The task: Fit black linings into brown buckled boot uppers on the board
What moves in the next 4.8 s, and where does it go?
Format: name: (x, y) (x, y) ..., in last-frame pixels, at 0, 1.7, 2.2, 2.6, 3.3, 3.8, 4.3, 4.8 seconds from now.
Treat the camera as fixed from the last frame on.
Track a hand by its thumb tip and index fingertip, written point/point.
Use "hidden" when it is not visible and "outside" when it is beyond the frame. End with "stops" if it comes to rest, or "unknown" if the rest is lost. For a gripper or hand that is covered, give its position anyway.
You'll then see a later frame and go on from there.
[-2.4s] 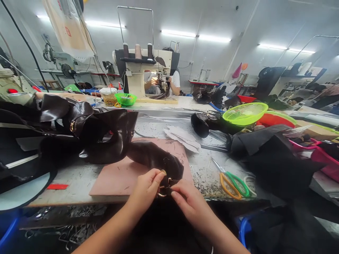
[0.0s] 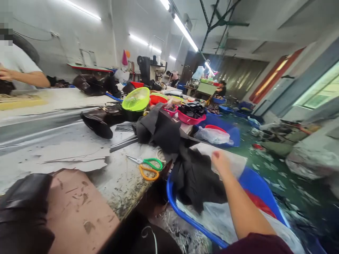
black boot lining: (195, 180) (202, 185) (200, 189) (199, 187) (194, 167) (151, 168) (159, 210) (147, 196)
right hand: (210, 152)/(209, 151) (202, 174)/(201, 177) (212, 183)/(208, 182) (214, 177)/(211, 172) (227, 166)/(231, 159) (198, 163)/(185, 157) (151, 168)/(155, 157) (161, 150)/(142, 134)

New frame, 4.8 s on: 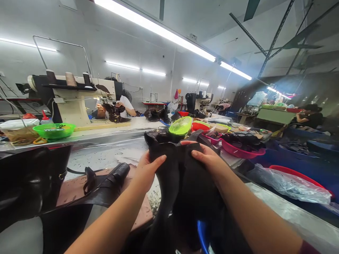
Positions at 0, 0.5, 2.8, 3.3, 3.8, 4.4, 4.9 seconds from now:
brown buckled boot upper: (90, 201) (90, 201) (109, 206) (94, 213) (71, 224) (46, 196) (85, 226)
black boot lining: (179, 185) (173, 185) (135, 230) hidden hidden hidden hidden
right hand: (190, 153)/(182, 144) (174, 154)/(178, 139) (146, 199)/(145, 198) (124, 186)/(123, 181) (107, 210)/(102, 199) (127, 194)/(122, 169) (125, 234)/(123, 243)

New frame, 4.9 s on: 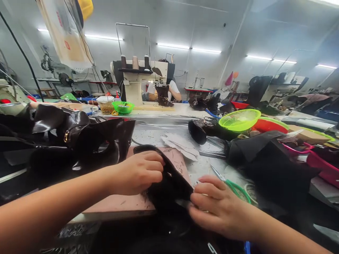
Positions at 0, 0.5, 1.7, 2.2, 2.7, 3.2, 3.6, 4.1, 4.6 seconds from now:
brown buckled boot upper: (169, 189) (163, 186) (162, 190) (160, 191) (162, 192) (159, 193) (159, 194) (170, 198) (170, 200)
black boot lining: hidden (159, 162) (163, 152) (162, 150) (162, 151) (156, 153) (161, 150) (170, 155) (173, 165)
left hand: (156, 177)/(154, 190) (149, 177)/(149, 174) (161, 173)/(160, 166) (160, 172)/(161, 167) (161, 172)/(159, 174) (146, 185)/(146, 187) (147, 180)/(152, 182) (153, 178)/(161, 182) (150, 184)/(154, 189)
right hand: (196, 210)/(192, 216) (179, 214)/(181, 227) (173, 166)/(180, 170) (172, 164)/(180, 169) (174, 171)/(182, 173) (168, 173)/(177, 175) (166, 170)/(178, 175) (173, 175)/(188, 176) (184, 179)/(194, 177)

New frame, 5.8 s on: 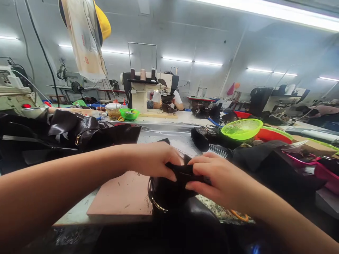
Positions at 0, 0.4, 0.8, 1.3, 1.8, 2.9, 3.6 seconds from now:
brown buckled boot upper: (172, 196) (172, 203) (184, 192) (185, 193) (181, 197) (183, 197) (180, 195)
black boot lining: (182, 169) (180, 174) (192, 165) (190, 165) (180, 167) (176, 164) (168, 166)
left hand: (173, 180)/(176, 183) (159, 188)/(178, 190) (181, 172)/(184, 174) (185, 174)/(182, 177) (176, 179)/(168, 179) (171, 180)/(170, 184) (166, 185)/(165, 185)
right hand: (188, 182)/(200, 188) (191, 183)/(206, 189) (199, 178)/(217, 181) (191, 176)/(198, 177) (187, 192)/(179, 190) (195, 203)/(182, 200) (177, 175)/(185, 181)

